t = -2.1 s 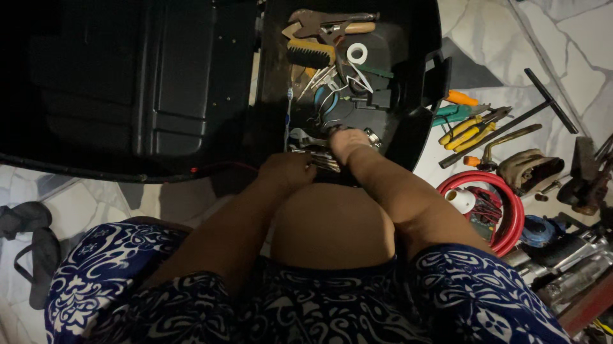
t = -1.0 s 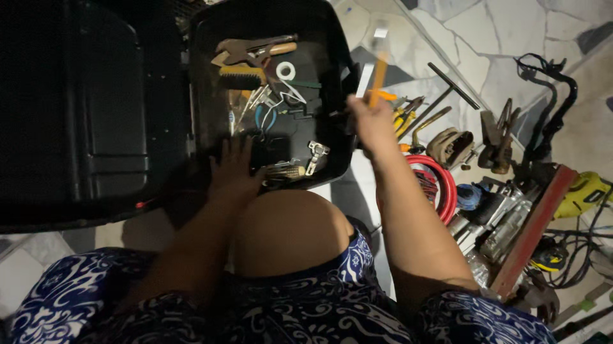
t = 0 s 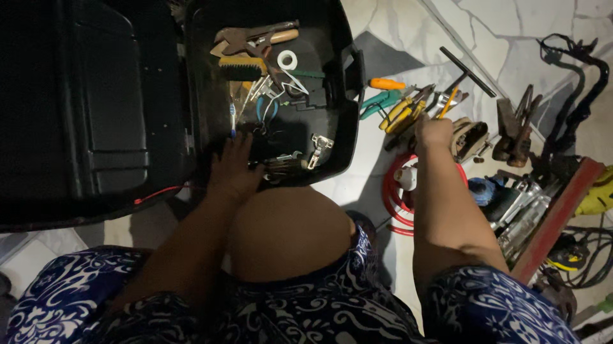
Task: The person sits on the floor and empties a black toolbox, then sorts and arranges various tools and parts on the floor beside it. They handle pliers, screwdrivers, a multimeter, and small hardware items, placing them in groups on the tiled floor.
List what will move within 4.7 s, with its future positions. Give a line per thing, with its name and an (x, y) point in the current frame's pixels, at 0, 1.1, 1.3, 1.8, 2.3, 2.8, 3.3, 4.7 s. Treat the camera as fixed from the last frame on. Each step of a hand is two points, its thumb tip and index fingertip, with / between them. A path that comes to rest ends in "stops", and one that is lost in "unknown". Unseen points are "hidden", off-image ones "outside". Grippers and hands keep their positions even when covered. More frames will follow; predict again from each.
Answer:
silver adjustable wrench: (434, 106) (445, 122) stops
orange pencil: (447, 104) hidden hidden (379, 159) stops
metal cabinet hinge: (319, 150) (319, 150) (319, 150) (319, 144) (345, 133) (403, 161) (440, 181) (479, 242)
left hand: (263, 167)/(248, 134) (264, 165)/(250, 132) (265, 165)/(251, 132) (264, 166)/(250, 133) (270, 170)/(256, 135) (302, 127)/(277, 79) (431, 135)/(394, 78) (317, 81)/(279, 45)
right hand: (421, 115)/(428, 127) (370, 118)/(369, 105) (349, 123)/(343, 107) (310, 153)/(316, 145) (342, 148)/(350, 129) (381, 171)/(386, 149) (417, 184)/(425, 177) (476, 239)/(486, 241)

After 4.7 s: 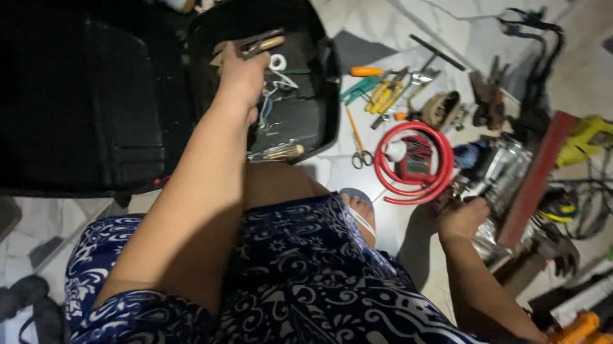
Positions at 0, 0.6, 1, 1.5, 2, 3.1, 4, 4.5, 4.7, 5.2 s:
screwdriver with ribbed tan handle: (286, 151) (286, 151) (286, 151) hidden hidden (221, 115) (189, 96) (206, 88) (211, 71) (234, 110)
silver combination wrench: hidden hidden hidden hidden hidden (178, 77) (129, 81) (114, 64) (134, 76) (194, 122)
silver combination wrench: hidden hidden hidden hidden hidden hidden (151, 86) (124, 61) (144, 73) (205, 130)
small silver open-end wrench: hidden hidden hidden hidden hidden (229, 163) (177, 178) (183, 208) stops
left hand: (268, 55)/(238, 35) (241, 104)/(208, 87) (246, 109)/(219, 93) (251, 107)/(229, 94) (253, 107)/(232, 96) (193, 92)/(217, 96) (147, 82)/(154, 67) (144, 89)/(149, 68) (149, 106)/(157, 87) (195, 146)/(203, 134)
right hand: (453, 198)/(462, 198) (294, 150)/(292, 142) (288, 165)/(288, 155) (274, 165)/(277, 162) (278, 172)/(276, 168) (209, 131)/(209, 129) (172, 131)/(163, 121) (181, 121)/(190, 115) (186, 99)/(194, 81) (239, 144)/(204, 117)

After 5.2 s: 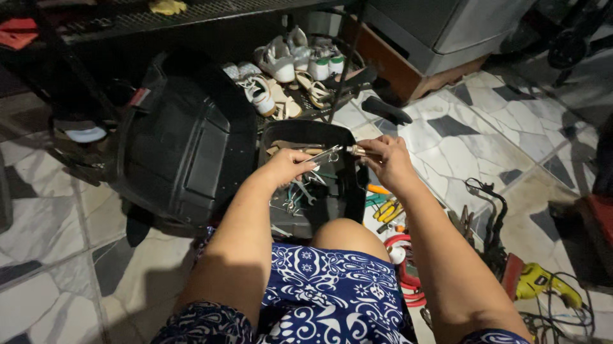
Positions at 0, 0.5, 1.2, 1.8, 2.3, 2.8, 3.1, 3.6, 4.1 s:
screwdriver with ribbed tan handle: (358, 151) (358, 160) (345, 178) (356, 178) (349, 155) (315, 159) (313, 170) (331, 175) (384, 223)
silver combination wrench: (318, 157) (322, 166) (322, 174) (305, 147) (290, 137) (294, 144) (307, 163) (322, 171) (379, 219)
silver combination wrench: (321, 162) (323, 171) (322, 180) (311, 167) (305, 154) (306, 155) (310, 177) (320, 188) (389, 223)
left hand: (313, 168)/(314, 166) (316, 174)/(316, 175) (320, 181)/(322, 178) (306, 157)/(312, 162) (306, 150)/(308, 140) (308, 157)/(310, 147) (308, 159)/(313, 163) (315, 155)/(319, 161) (299, 168)/(296, 173)
right hand: (362, 161)/(359, 143) (366, 170)/(359, 155) (351, 182)/(351, 178) (365, 183)/(360, 182) (350, 153)/(342, 155) (310, 164)/(311, 165) (311, 163)/(304, 171) (325, 176)/(321, 175) (377, 224)/(377, 226)

